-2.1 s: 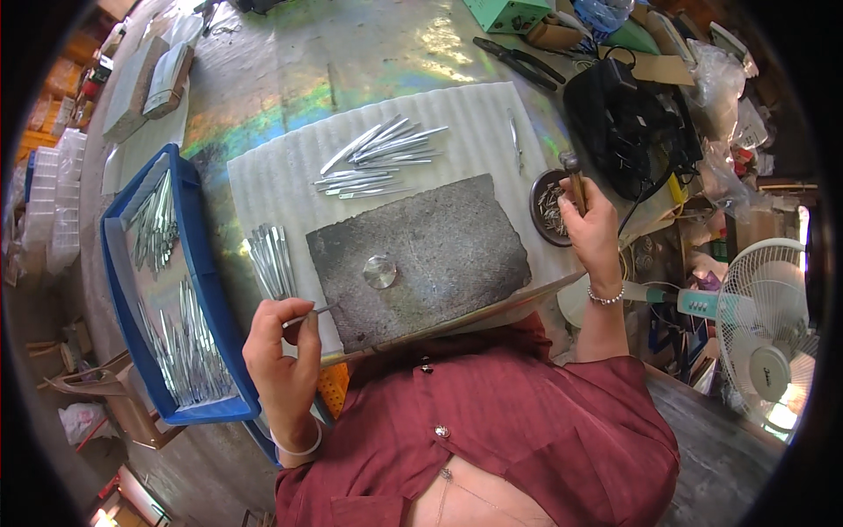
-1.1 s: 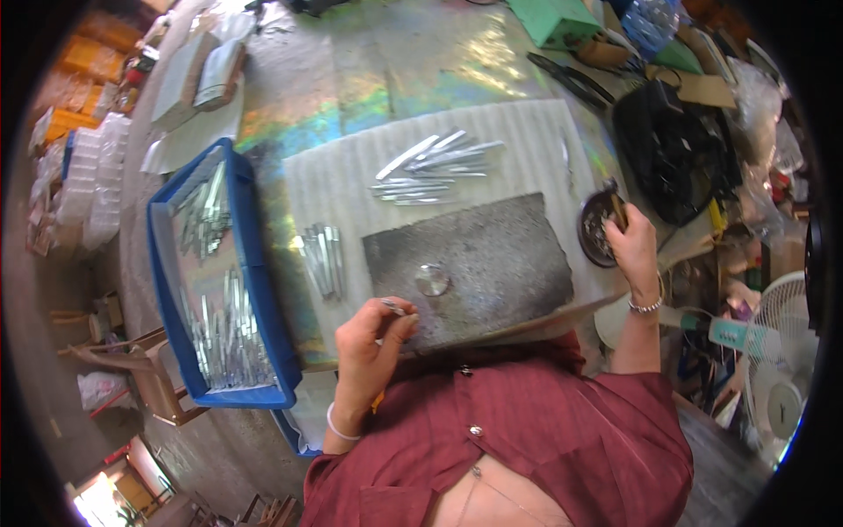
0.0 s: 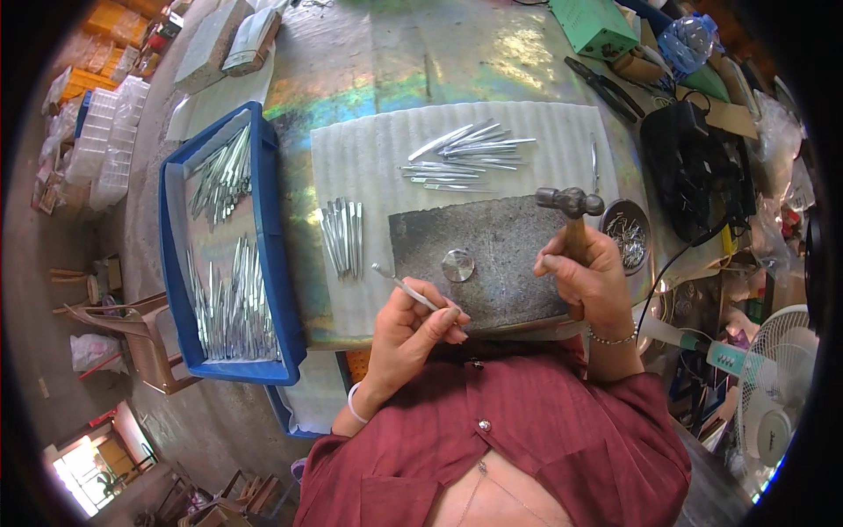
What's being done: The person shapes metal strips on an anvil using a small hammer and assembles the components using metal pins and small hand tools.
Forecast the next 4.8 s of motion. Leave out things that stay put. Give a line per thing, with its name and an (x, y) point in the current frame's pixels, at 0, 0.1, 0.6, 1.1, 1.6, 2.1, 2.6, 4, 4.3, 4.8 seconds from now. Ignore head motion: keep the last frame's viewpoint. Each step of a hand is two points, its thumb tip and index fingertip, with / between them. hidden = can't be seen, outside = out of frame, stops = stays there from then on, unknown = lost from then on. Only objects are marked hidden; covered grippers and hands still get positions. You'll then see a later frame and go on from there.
small ball-peen hammer with wooden handle: (574, 229) (562, 232) (538, 248) (529, 256) (554, 280) (559, 282) (533, 276) (524, 261) (525, 253) (530, 254)
plain tapered metal compass leg: (415, 295) (425, 284) (445, 264) (493, 299) (521, 320) (523, 332) (498, 322) (493, 311) (495, 299) (497, 299)
left hand: (447, 310)/(439, 302) (455, 306)/(447, 295) (467, 292)/(472, 286) (484, 332)/(481, 307) (185, 516)/(132, 497) (130, 474)/(89, 446) (162, 482)/(129, 456) (184, 497)/(142, 471) (157, 518)/(118, 496) outside/(105, 505)
right hand: (549, 259)/(550, 248) (538, 263)/(537, 256) (518, 275)/(523, 271) (519, 275)/(516, 276) (533, 305)/(532, 295) (536, 309)/(538, 301) (516, 300)/(520, 295) (502, 290)/(505, 285) (503, 277)/(505, 271) (508, 277)/(510, 276)

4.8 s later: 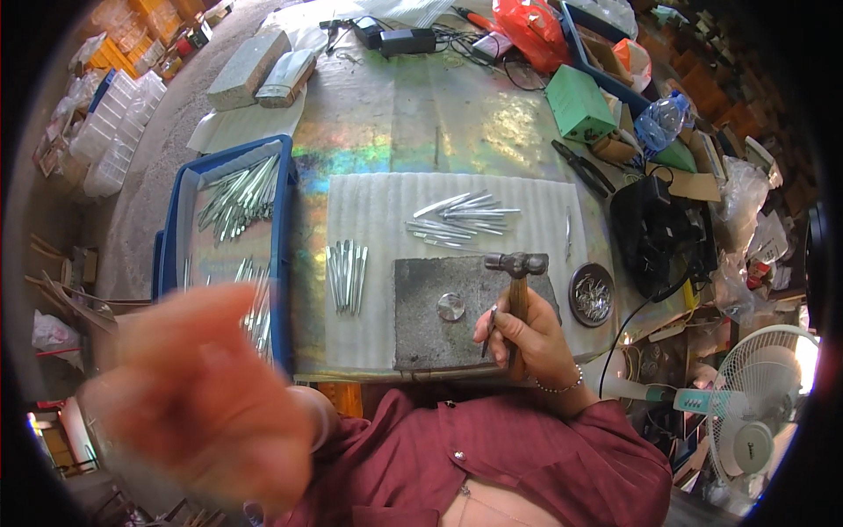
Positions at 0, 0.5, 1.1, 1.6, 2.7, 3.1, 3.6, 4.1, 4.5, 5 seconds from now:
small ball-peen hammer with wooden handle: (518, 295) (518, 291) (524, 298) (536, 280) (494, 313) (493, 326) (483, 299) (497, 291) (506, 303) (504, 305)
plain tapered metal compass leg: (489, 331) (485, 328) (428, 306) (448, 291) (422, 319) (424, 323) (389, 315) (408, 302) stops
left hand: (181, 480)/(129, 420) (468, 360)/(471, 337) (447, 333)/(451, 323) (477, 319)/(484, 317) (426, 324)/(437, 322) (428, 324)/(439, 322) (394, 319)/(402, 313) (440, 314)/(441, 307) stops
right hand: (500, 312)/(500, 313) (501, 307)/(499, 309) (502, 314)/(502, 317) (520, 293)/(520, 295) (460, 331)/(466, 330) (456, 337)/(467, 323) (464, 322)/(472, 282) (489, 315)/(489, 288) (494, 323)/(491, 296) (493, 326)/(491, 303)

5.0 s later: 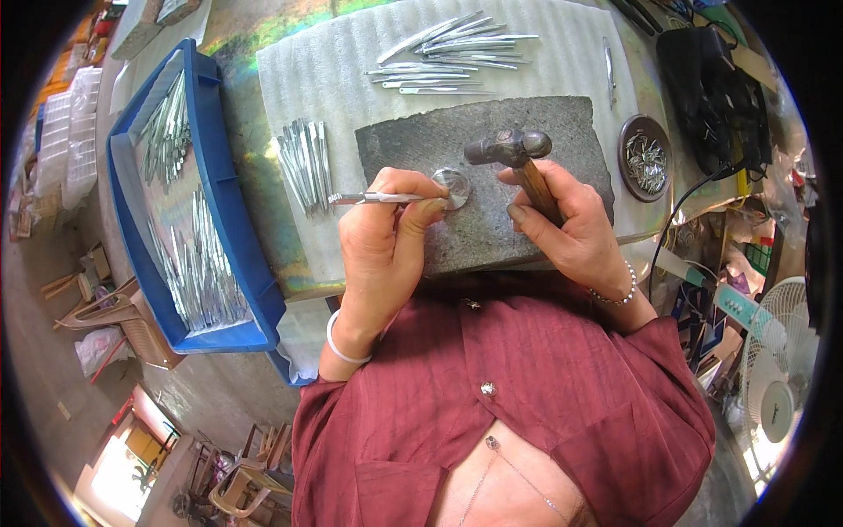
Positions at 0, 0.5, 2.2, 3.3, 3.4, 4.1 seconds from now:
small ball-peen hammer with wooden handle: (529, 178) (531, 180) (725, 463) (547, 153) stops
plain tapered metal compass leg: (389, 198) (429, 230) (476, 214) (337, 189) (338, 188) (430, 173)
left hand: (434, 199)/(435, 195) (440, 207)/(448, 195) (457, 213)/(459, 206) (362, 199)/(386, 199) (363, 197)/(387, 196) (474, 225)/(464, 218)
right hand: (516, 211)/(509, 176) (516, 211)/(509, 177) (624, 365)/(613, 323) (566, 187)/(556, 135) (564, 187)/(553, 135) (608, 44)/(604, 12)

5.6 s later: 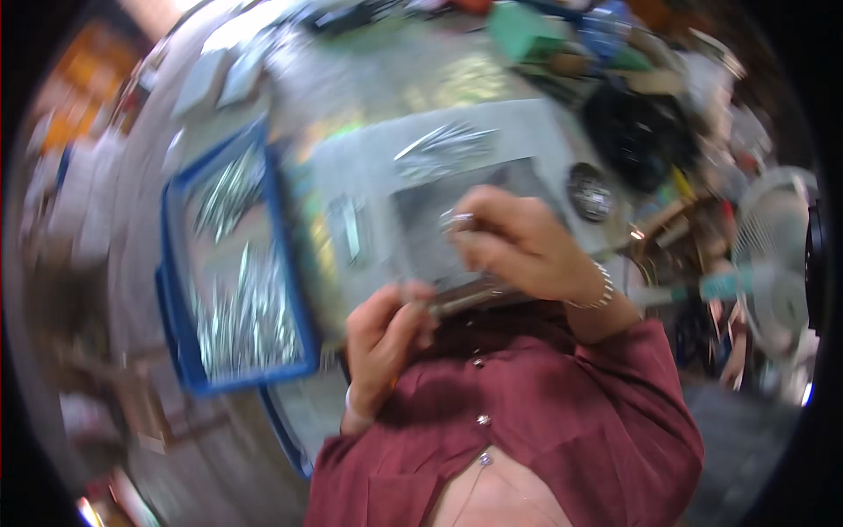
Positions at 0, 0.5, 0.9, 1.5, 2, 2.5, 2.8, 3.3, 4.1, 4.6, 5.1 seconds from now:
plain tapered metal compass leg: (419, 302) (429, 271) (449, 273) (460, 268) (467, 287) (467, 281) (470, 277) (486, 259) (499, 243) (498, 239) (493, 245)
metal compass leg with thumbscrews: (460, 224) (439, 279) (448, 253) (459, 251) (463, 274) (469, 275) (471, 271) (491, 255) (505, 242) stops
left hand: (415, 304)/(425, 296) (432, 289)/(430, 266) (454, 282)/(447, 269) (465, 284)/(461, 276) (469, 280)/(464, 278) (467, 253)/(466, 264) (474, 249)/(470, 262) (487, 224)/(485, 240) (503, 211)/(497, 228) (501, 204)/(494, 227) (499, 215)/(491, 233)
right hand: (470, 239)/(461, 233) (445, 267)/(443, 261) (451, 268)/(449, 252) (460, 266)/(464, 257) (457, 241)/(467, 250) (456, 226)/(469, 239) (464, 218)/(471, 232) (486, 201)/(491, 218) (500, 194)/(501, 206) stops

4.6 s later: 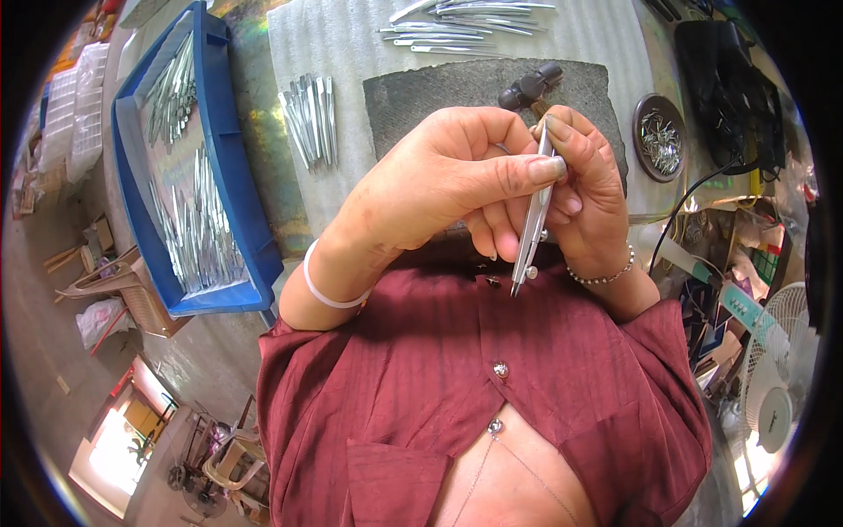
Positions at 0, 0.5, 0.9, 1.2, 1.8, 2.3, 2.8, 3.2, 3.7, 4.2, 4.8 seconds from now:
small ball-peen hammer with wooden handle: (540, 108) (540, 108) (540, 108) (540, 108) (540, 108) (559, 122) (565, 135) (564, 143) (483, 189) (611, 187) (578, 217)
plain tapered metal compass leg: (533, 211) (522, 217) (511, 211) (501, 203) (398, 179) (392, 133) (393, 133) (398, 135) (439, 147) (483, 161) (484, 169)
metal compass leg with thumbscrews: (543, 209) (533, 214) (525, 208) (541, 194) (588, 24) (581, 17) stops
left hand: (559, 160)/(533, 181) (549, 175)/(525, 193) (537, 165)/(515, 184) (517, 188)/(500, 176) (422, 186)/(410, 177) (442, 147)/(435, 136) (441, 144)/(436, 135) (441, 145)/(437, 135) (457, 175)/(463, 155) (462, 164)/(467, 148) (465, 168)/(465, 158)
right hand: (560, 122)/(557, 148) (557, 129)/(551, 152) (547, 116)/(535, 137) (573, 88)/(556, 108) (589, 6)/outside (586, 163)/(577, 112) (586, 173)/(574, 128) (574, 181)/(566, 135) (480, 203)/(474, 169) (617, 248)/(610, 171) (608, 255)/(603, 170)

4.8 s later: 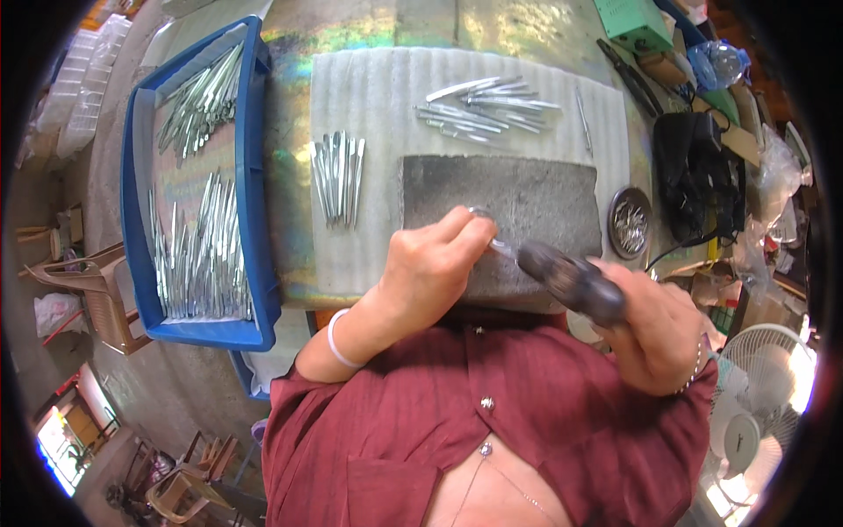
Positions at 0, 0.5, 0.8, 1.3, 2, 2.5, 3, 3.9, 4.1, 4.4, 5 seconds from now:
small ball-peen hammer with wooden handle: (590, 292) (579, 191) (569, 192) stops
plain tapered metal compass leg: (498, 245) (395, 171) (426, 196) (440, 251) (507, 255) (502, 257) (497, 293) (529, 295) (541, 291) (554, 280) (547, 285)
metal compass leg with thumbscrews: (585, 125) (585, 125) (585, 125) (604, 106) (535, 257) (530, 255) (505, 290) (537, 293) (548, 290) (559, 281) (553, 286)
left hand: (480, 241)/(485, 235) (422, 185)/(444, 190) (455, 216)/(445, 167) (447, 246)/(458, 229) (501, 272)/(501, 254) (509, 279)/(505, 269) (506, 268)/(501, 266) (559, 279)/(534, 277) (573, 272)/(548, 273) (584, 252)/(561, 261) (576, 262)/(544, 267)
right hand: (596, 318)/(604, 260) (587, 224)/(591, 181) (598, 185)/(602, 150) (608, 115)/(610, 102) (521, 268)/(525, 246) (519, 266)/(525, 249) (511, 216)/(517, 235) (563, 228)/(560, 246) (577, 226)/(573, 244) (587, 214)/(583, 231) (591, 225)/(576, 231)

